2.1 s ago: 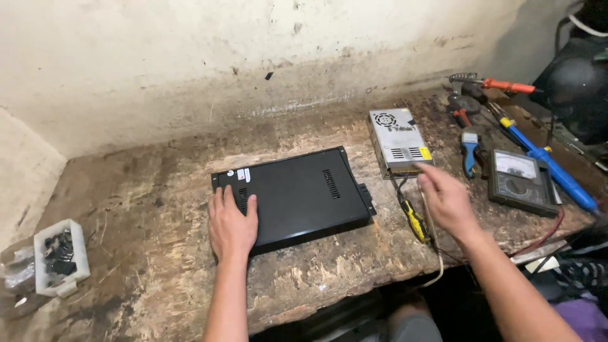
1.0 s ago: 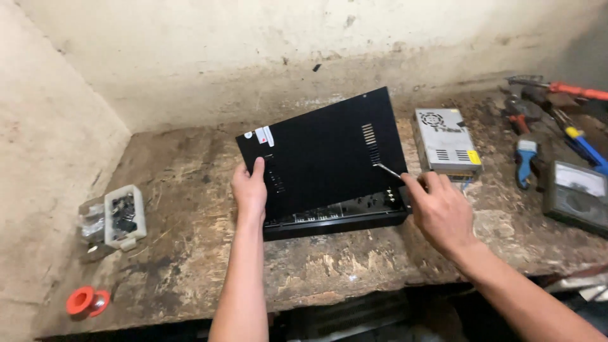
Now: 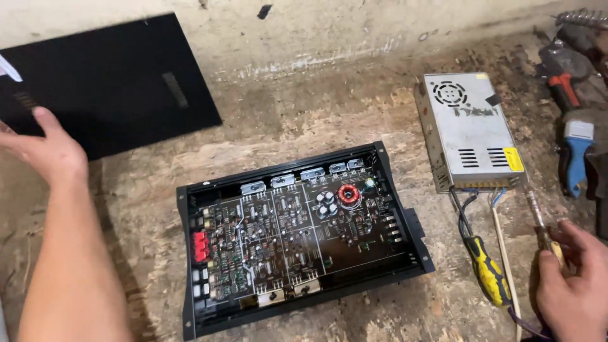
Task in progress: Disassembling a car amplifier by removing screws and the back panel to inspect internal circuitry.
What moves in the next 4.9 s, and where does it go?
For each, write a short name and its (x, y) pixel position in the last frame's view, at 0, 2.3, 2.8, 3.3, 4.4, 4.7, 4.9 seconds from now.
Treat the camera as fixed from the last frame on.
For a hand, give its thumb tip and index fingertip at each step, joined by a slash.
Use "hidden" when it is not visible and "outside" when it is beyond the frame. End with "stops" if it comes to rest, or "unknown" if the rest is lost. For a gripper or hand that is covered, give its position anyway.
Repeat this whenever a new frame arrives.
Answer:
black vented cover panel: (106, 87) outside outside stops
worn amber-handled screwdriver: (546, 237) hidden hidden (540, 251) stops
left hand: (37, 115)/outside outside unknown

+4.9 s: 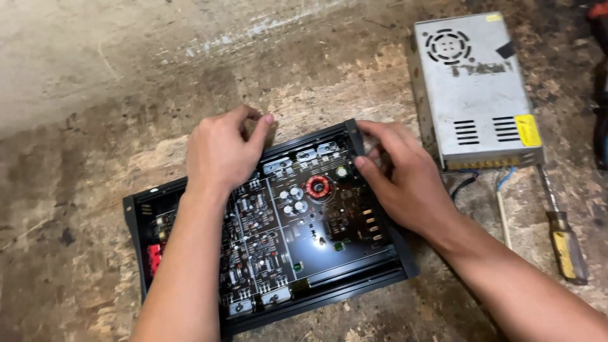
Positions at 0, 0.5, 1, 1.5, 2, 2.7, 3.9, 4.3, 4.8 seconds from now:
yellow and black screwdriver: (480, 285) (480, 285) (480, 285) (480, 285) (480, 285) (480, 285) (295, 187) (296, 183) (296, 177)
left hand: (269, 122)/(260, 124) (268, 116)/(260, 125) (268, 117)/(260, 124) (269, 117)/(262, 122) (267, 116)/(260, 120) outside/(255, 298) outside outside outside
right hand: (362, 159)/(357, 129) (360, 181)/(336, 174) (354, 176)/(339, 144) (352, 171)/(355, 129) (354, 167)/(356, 126) (465, 336)/(471, 274) (262, 206)/(279, 177) (270, 190)/(284, 173) (272, 184)/(287, 169)

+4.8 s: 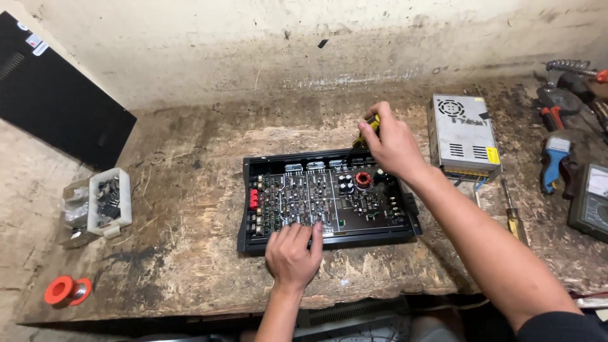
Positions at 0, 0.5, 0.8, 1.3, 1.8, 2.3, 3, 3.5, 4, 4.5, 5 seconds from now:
yellow and black screwdriver: (367, 131) (339, 131) hidden hidden hidden (363, 138) (429, 189) (426, 181) (423, 181) (395, 143) (358, 130)
left hand: (320, 227)/(315, 237) (330, 158)/(328, 149) (341, 141)/(344, 133) (348, 137)/(340, 131) (338, 161)/(333, 160) (332, 161)/(332, 163) (332, 164)/(331, 168) (333, 165)/(334, 161) (330, 163)/(331, 161) (331, 164)/(326, 165) (331, 164)/(327, 167)
right hand: (359, 126)/(365, 124) (330, 129)/(335, 122) (326, 125)/(331, 115) (328, 128)/(333, 113) (333, 123)/(336, 119) (363, 137)/(361, 128) (441, 191)/(442, 185) (439, 187)/(440, 177) (439, 189)/(445, 176) (385, 143)/(399, 120) (353, 132)/(357, 109)

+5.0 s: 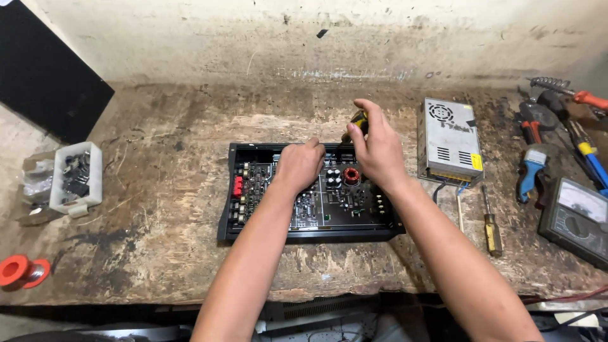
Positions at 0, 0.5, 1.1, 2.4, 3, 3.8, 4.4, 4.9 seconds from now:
yellow and black screwdriver: (355, 123) (344, 128) (334, 121) (379, 154) (379, 155) (381, 130) (373, 130) (355, 132)
long metal transistor clamp: hidden hidden hidden (159, 98) (146, 115) (127, 141) stops
left hand: (323, 157)/(318, 159) (321, 156)/(318, 158) (321, 158)/(318, 157) (153, 106)/(158, 102) (129, 133)/(125, 135) (328, 161)/(356, 149) (332, 161)/(356, 151) (338, 158)/(348, 144)
right hand: (351, 126)/(357, 102) (336, 118)/(345, 111) (324, 122)/(338, 113) (394, 153)/(397, 149) (399, 155)/(403, 150) (377, 125)/(383, 118) (368, 120)/(374, 115) (352, 123)/(359, 115)

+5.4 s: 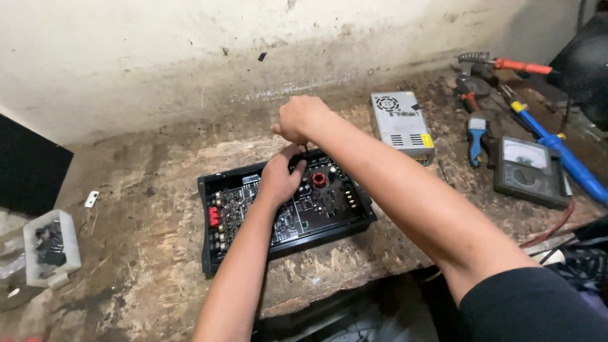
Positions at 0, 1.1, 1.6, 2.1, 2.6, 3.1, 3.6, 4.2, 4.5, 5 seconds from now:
yellow and black screwdriver: (305, 146) (304, 140) (307, 141) (302, 137) (312, 146) (322, 135) (369, 144) (407, 178) (359, 151) (343, 133)
left hand: (302, 163)/(299, 149) (304, 170)/(306, 166) (304, 170)/(304, 167) (304, 170)/(304, 168) (305, 172)/(307, 167) (305, 171)/(306, 168) (306, 166)/(307, 161) (81, 213)/(77, 210) (90, 221)/(78, 221) (260, 162)/(259, 153)
right hand: (281, 130)/(289, 127) (299, 130)/(296, 122) (295, 133)/(303, 122) (301, 135)/(301, 128) (303, 127)/(310, 120) (320, 141)/(322, 128) (369, 150)/(371, 137) (411, 184)/(417, 167) (359, 156)/(362, 136) (338, 138)/(340, 124)

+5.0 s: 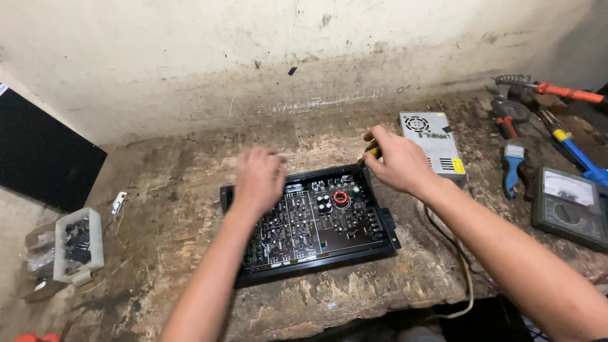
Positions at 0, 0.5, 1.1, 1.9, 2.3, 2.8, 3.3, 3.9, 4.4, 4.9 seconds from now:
yellow and black screwdriver: (371, 152) (370, 154) (363, 149) (348, 150) (350, 151) (364, 134) (365, 135) (376, 141) (400, 169) (407, 177)
left hand: (284, 173)/(283, 164) (332, 189)/(354, 170) (330, 190)/(351, 170) (329, 182)/(332, 166) (322, 177)/(323, 168) (322, 177)/(322, 171) (322, 176)/(321, 172) (321, 177)/(321, 171) (323, 177)/(321, 164) (328, 178)/(326, 167)
right hand: (365, 156)/(368, 142) (368, 156)/(370, 143) (353, 139)/(365, 139) (346, 150)/(349, 144) (348, 148)/(347, 137) (350, 160)/(353, 161) (345, 164)/(349, 159) (348, 166)/(351, 167) (353, 182)/(355, 180) (355, 183)/(356, 179)

